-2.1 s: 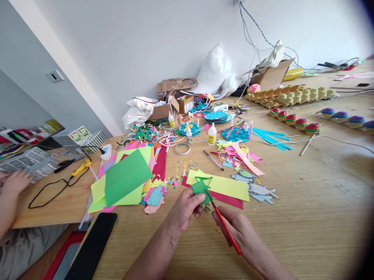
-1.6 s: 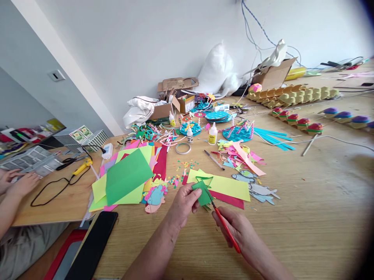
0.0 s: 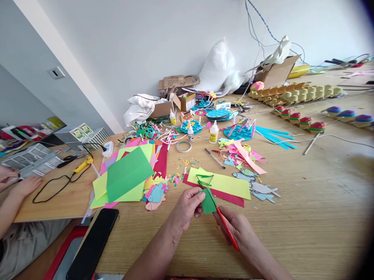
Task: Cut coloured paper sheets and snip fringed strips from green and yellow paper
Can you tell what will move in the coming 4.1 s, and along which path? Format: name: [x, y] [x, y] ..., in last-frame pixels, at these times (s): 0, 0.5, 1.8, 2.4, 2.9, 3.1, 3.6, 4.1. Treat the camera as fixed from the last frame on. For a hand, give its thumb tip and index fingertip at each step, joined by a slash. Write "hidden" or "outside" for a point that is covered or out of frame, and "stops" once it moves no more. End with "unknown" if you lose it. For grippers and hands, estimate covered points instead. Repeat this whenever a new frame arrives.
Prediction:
red-handled scissors: [223, 221] [227, 204] [222, 220] [222, 221] stops
small green paper piece: [208, 201] [206, 199] [198, 183] [199, 184] [200, 184] [199, 184] [200, 185] [204, 190]
left hand: [207, 193]/[206, 201] [206, 190]/[202, 200] [206, 190]/[206, 191] [207, 192]/[208, 192] [208, 192]/[209, 193] [208, 193]/[208, 193] [204, 188]/[205, 192] [208, 193]/[209, 198]
right hand: [213, 211]/[216, 226] [214, 205]/[218, 207] [211, 209]/[217, 224] [212, 211]/[217, 225] [212, 211]/[219, 226] [212, 211]/[221, 227] [213, 211]/[220, 228] [213, 210]/[214, 225]

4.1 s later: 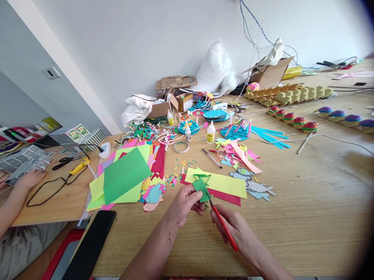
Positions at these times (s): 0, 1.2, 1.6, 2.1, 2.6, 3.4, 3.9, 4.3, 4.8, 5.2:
red-handled scissors: [221, 221] [219, 220] [220, 221] [221, 222] [219, 221] [222, 204] [221, 201] [217, 223] stops
small green paper piece: [200, 190] [203, 196] [204, 198] [205, 201] [205, 202] [204, 200] [200, 193] [192, 182] stops
left hand: [205, 192]/[206, 197] [203, 192]/[206, 197] [202, 191]/[202, 197] [204, 195]/[205, 202] [203, 196]/[204, 203] [202, 194]/[199, 204] [206, 199]/[205, 202] [198, 189]/[197, 194] [200, 191]/[199, 196] [201, 192]/[199, 197]
right hand: [210, 209]/[211, 224] [209, 210]/[214, 226] [210, 211]/[215, 227] [210, 211]/[217, 228] [209, 211]/[210, 226] [209, 207]/[214, 204] [208, 203]/[213, 203] [206, 214]/[215, 227] stops

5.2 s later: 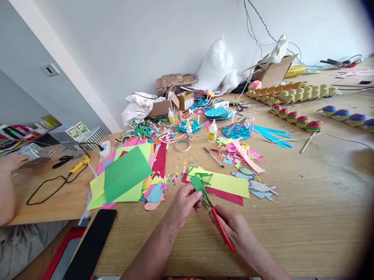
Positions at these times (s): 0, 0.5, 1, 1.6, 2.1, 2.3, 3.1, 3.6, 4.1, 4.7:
red-handled scissors: [220, 222] [220, 222] [222, 223] [220, 222] [220, 222] [220, 222] [220, 222] [225, 216] [224, 198] [220, 226]
small green paper piece: [197, 184] [198, 187] [201, 191] [201, 193] [203, 197] [204, 198] [206, 202] [203, 200] [204, 194] [193, 183]
left hand: [204, 192]/[201, 197] [201, 187]/[200, 194] [205, 192]/[203, 200] [200, 189]/[198, 198] [203, 193]/[201, 201] [203, 194]/[201, 202] [206, 199]/[205, 207] [203, 196]/[200, 204] [207, 198]/[206, 205] [200, 190]/[199, 196]
right hand: [210, 211]/[217, 227] [211, 211]/[219, 228] [210, 211]/[218, 227] [209, 212]/[217, 228] [210, 211]/[215, 228] [209, 212]/[216, 229] [209, 212]/[209, 226] [213, 207]/[217, 219] [208, 201]/[215, 199] [209, 216]/[218, 231]

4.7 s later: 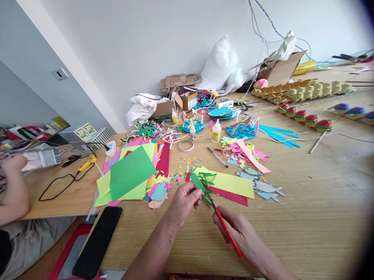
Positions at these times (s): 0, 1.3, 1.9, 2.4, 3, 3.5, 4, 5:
red-handled scissors: [224, 226] [224, 224] [226, 224] [224, 223] [224, 223] [224, 223] [223, 223] [225, 202]
small green paper piece: [197, 182] [202, 187] [205, 191] [204, 192] [207, 197] [210, 202] stops
left hand: [204, 190]/[203, 195] [204, 187]/[201, 196] [209, 192]/[206, 200] [206, 189]/[202, 199] [208, 193]/[205, 201] stops
right hand: [213, 215]/[222, 230] [214, 212]/[222, 230] [214, 212]/[221, 229] [213, 212]/[221, 231] [214, 211]/[215, 226] [213, 213]/[217, 227] [213, 212]/[215, 226] [212, 205]/[217, 201]

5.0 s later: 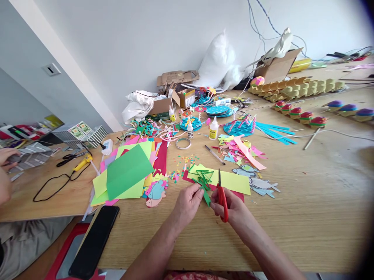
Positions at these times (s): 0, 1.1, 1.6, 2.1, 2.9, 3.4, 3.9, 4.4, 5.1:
red-handled scissors: [222, 199] [219, 219] stops
small green paper piece: [206, 197] [196, 182] [197, 182] [197, 183] [200, 187] [199, 187] [202, 193] stops
right hand: [209, 202]/[214, 198] [207, 210]/[216, 223] [207, 209]/[216, 223] [207, 210]/[217, 226] stops

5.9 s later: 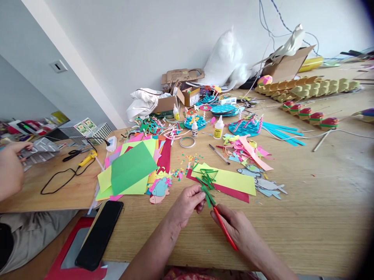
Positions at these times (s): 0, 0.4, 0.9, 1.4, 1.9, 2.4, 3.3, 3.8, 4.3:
red-handled scissors: [222, 221] [222, 220] [221, 220] [223, 219] [223, 231] [223, 226] stops
small green paper piece: [207, 197] [207, 197] [207, 199] [207, 200] [198, 188] [191, 187] [192, 166] [195, 167] hidden
left hand: [208, 194]/[205, 200] [207, 193]/[205, 199] [207, 194]/[205, 202] [205, 193]/[201, 200] [199, 190]/[198, 190] [196, 185]/[194, 184] [196, 176]/[195, 168] [196, 174]/[196, 167] [196, 172]/[197, 172]
right hand: [211, 211]/[216, 225] [212, 209]/[215, 224] [210, 209]/[212, 222] [215, 208]/[218, 224] [229, 229]/[227, 230] [228, 215]/[226, 220] [219, 177]/[210, 170] [215, 176]/[210, 174] [215, 175]/[212, 179]

